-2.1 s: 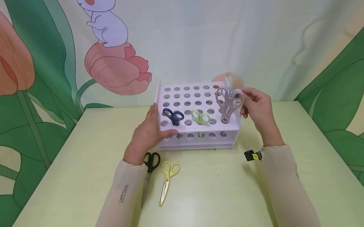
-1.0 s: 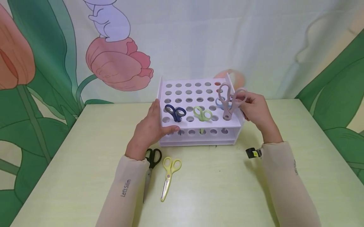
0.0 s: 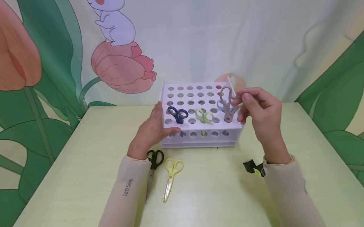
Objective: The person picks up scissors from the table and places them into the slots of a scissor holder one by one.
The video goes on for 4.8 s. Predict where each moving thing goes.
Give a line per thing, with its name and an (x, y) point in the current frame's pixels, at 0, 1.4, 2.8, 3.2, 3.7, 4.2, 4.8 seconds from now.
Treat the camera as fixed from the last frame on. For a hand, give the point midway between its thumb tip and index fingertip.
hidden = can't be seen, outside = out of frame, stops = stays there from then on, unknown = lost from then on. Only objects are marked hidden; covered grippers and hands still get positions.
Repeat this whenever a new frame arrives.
yellow scissors: (171, 178) (171, 178) (174, 169) (184, 164) (202, 125) (213, 104) (206, 105)
left hand: (171, 115) (165, 111) stops
right hand: (236, 97) (176, 154) (179, 157) (185, 146) (210, 115) (226, 98) (210, 103)

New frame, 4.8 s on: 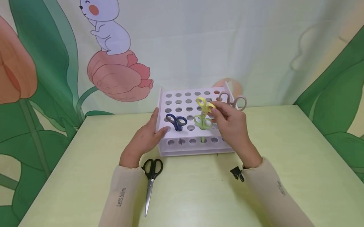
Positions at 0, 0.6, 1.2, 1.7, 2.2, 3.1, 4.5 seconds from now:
black scissors: (151, 182) (151, 182) (151, 182) (151, 182) (151, 182) (151, 182) (137, 185)
left hand: (164, 117) (164, 117) (163, 117) (162, 118) (158, 124) (150, 156) (147, 160)
right hand: (209, 108) (206, 107) (211, 111) (238, 127) (227, 120) stops

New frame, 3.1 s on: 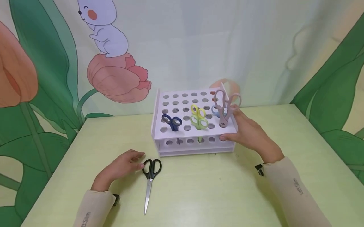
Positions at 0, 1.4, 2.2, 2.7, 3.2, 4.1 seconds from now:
black scissors: (150, 182) (136, 184) (144, 144) (148, 123) (151, 111) (169, 112)
left hand: (148, 155) (146, 159) (134, 138) (134, 116) (141, 107) (159, 103)

